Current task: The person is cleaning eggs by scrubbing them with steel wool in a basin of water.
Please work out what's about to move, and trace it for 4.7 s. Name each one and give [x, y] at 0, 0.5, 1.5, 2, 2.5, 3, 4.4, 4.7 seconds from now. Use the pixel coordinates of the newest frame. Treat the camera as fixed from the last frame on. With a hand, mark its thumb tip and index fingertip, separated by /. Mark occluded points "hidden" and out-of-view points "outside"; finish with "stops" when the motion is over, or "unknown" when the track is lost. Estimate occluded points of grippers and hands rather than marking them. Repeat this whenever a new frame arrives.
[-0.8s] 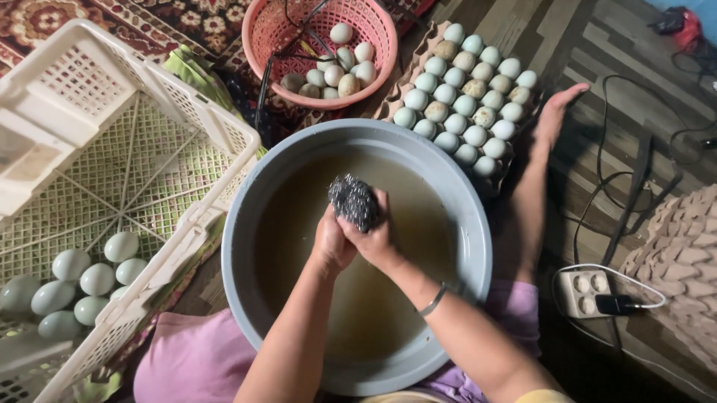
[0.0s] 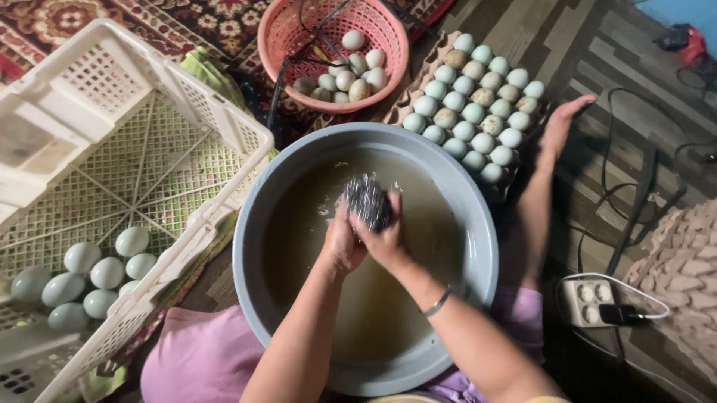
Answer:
steel wool scrubber: [366, 201] [381, 192] [381, 185] [369, 195] [385, 181] [374, 194] [391, 182] [387, 192]
pale blue-green egg: hidden [363, 217] [366, 216] [366, 218] [365, 221] [350, 211] [368, 223] [357, 212]
right hand: [353, 211]/[378, 192] [368, 201]/[385, 187] [367, 190]/[379, 186] [358, 209]/[376, 193] [370, 192]/[392, 178] [359, 211]/[391, 190] [379, 183]/[396, 176] [373, 190]/[400, 172]

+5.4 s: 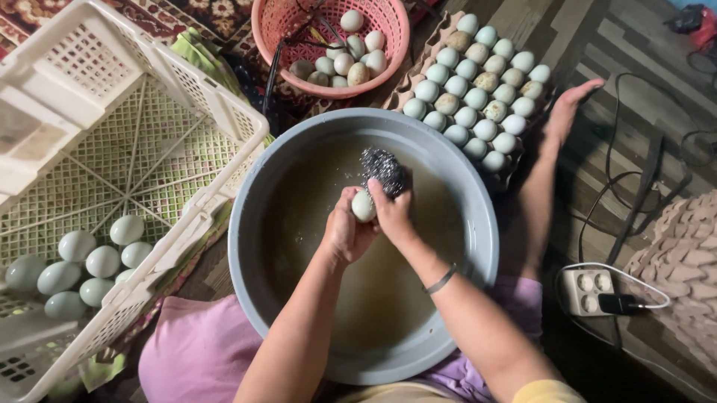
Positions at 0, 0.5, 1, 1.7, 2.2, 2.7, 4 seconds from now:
steel wool scrubber: [383, 171] [368, 187] [364, 193] [374, 178] [363, 189] [383, 172] [384, 175]
right hand: [370, 184]/[389, 172] [354, 201]/[377, 182] [354, 197]/[391, 177] [359, 192]/[375, 183] [354, 205]/[376, 184] [370, 181]/[377, 177] [378, 188]/[398, 168]

